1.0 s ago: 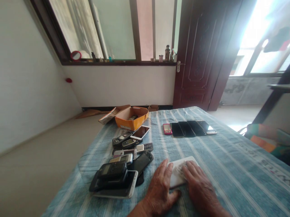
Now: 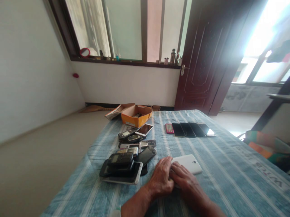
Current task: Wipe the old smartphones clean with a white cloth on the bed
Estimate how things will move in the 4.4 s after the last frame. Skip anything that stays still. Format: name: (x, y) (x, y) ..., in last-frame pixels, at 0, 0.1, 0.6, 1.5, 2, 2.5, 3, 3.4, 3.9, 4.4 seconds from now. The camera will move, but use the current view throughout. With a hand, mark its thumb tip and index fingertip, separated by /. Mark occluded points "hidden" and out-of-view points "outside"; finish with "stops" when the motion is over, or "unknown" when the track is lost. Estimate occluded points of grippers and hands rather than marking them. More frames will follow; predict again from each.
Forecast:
white cloth: (174, 175) (174, 174) (173, 172) (189, 168) (194, 168) (176, 173) (172, 171) (176, 171) (195, 165) (196, 161)
left hand: (169, 183)/(173, 158) (169, 182)/(174, 158) (169, 173)/(172, 157) (169, 174)/(171, 158) (171, 176)/(173, 159) (171, 176)/(172, 159) (167, 177)/(173, 158) (169, 183)/(173, 159) (175, 184)/(174, 158) (174, 179)/(174, 158)
right hand: (177, 179)/(165, 169) (175, 179)/(164, 169) (177, 177)/(168, 173) (193, 172)/(184, 171) (200, 172)/(190, 166) (178, 180)/(173, 179) (172, 177)/(168, 181) (180, 175)/(176, 180) (201, 170)/(190, 167) (203, 167)/(193, 162)

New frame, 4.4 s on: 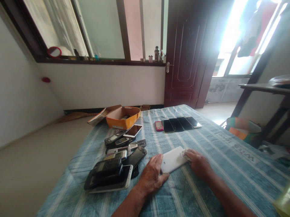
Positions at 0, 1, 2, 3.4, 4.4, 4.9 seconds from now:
white cloth: (186, 154) (177, 151) (175, 154) (169, 156) hidden hidden
right hand: (192, 158)/(183, 156) (183, 152)/(179, 152) (179, 158)/(175, 157) (174, 155)/(170, 158) (163, 157)/(160, 160) (163, 156)/(161, 159)

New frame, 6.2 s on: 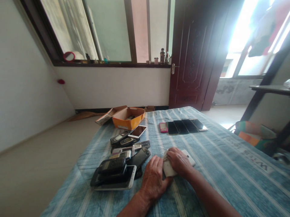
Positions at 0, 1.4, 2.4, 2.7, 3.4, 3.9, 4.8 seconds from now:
left hand: (168, 176)/(164, 160) (168, 176)/(164, 162) (168, 176)/(163, 161) (167, 176)/(163, 162) (167, 176)/(163, 162) (168, 176)/(163, 161) (162, 163)/(161, 153)
right hand: (169, 155)/(168, 159) (173, 152)/(172, 156) (172, 154)/(169, 158) (170, 154)/(170, 158) (170, 153)/(170, 159) (173, 153)/(169, 157) (163, 150)/(162, 146)

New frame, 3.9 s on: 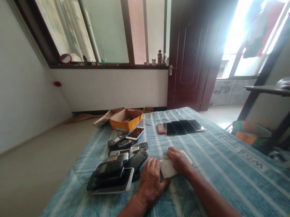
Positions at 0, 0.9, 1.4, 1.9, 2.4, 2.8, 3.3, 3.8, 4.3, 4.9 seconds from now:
white cloth: (166, 155) (161, 157) (159, 158) (159, 163) (159, 162) (159, 161) stops
left hand: (166, 177)/(161, 163) (160, 165)/(159, 154) (160, 165)/(160, 154) (157, 165)/(158, 156) (153, 160)/(156, 162) (157, 162)/(157, 162) (158, 158)/(161, 155) (157, 156)/(160, 157) (158, 156)/(158, 159) (155, 155)/(157, 157)
right hand: (171, 155)/(167, 158) (160, 151)/(160, 147) (159, 153)/(156, 149) (156, 159)/(154, 150) (156, 162)/(155, 151) (158, 160)/(158, 162) (162, 154)/(161, 158) (161, 156)/(163, 158) (163, 154)/(163, 154) (160, 156)/(160, 156)

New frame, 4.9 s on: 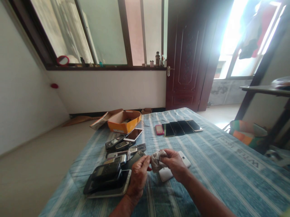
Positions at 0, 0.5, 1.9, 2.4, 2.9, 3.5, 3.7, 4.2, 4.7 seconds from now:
white cloth: (158, 161) (157, 164) (165, 157) (159, 160) (161, 166) (163, 173) (171, 167) (182, 163) (181, 162)
left hand: (152, 157)/(154, 159) (155, 160)/(155, 158) (163, 182)/(158, 158) (163, 180)/(157, 157) (163, 181)/(159, 160) (162, 180)/(160, 163) (162, 182)/(160, 166) (161, 182)/(160, 172) (161, 182)/(161, 172)
right hand: (157, 158)/(158, 158) (156, 162)/(155, 156) (168, 157)/(166, 160) (162, 160)/(161, 163) (170, 160)/(167, 163) (169, 172)/(166, 173) (177, 168)/(171, 169) (187, 163)/(180, 163) (187, 163)/(180, 162)

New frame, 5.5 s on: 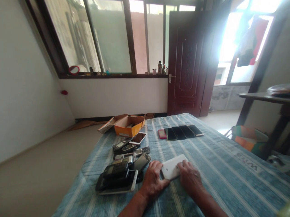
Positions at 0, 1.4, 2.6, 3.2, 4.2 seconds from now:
white cloth: (178, 168) (168, 180) hidden (168, 186) (178, 177)
left hand: (166, 180)/(165, 171) (167, 178)/(166, 170) (159, 175)/(160, 158) (160, 175)/(162, 160) (170, 180)/(167, 162)
right hand: (183, 170)/(179, 171) (174, 181)/(169, 182) unknown

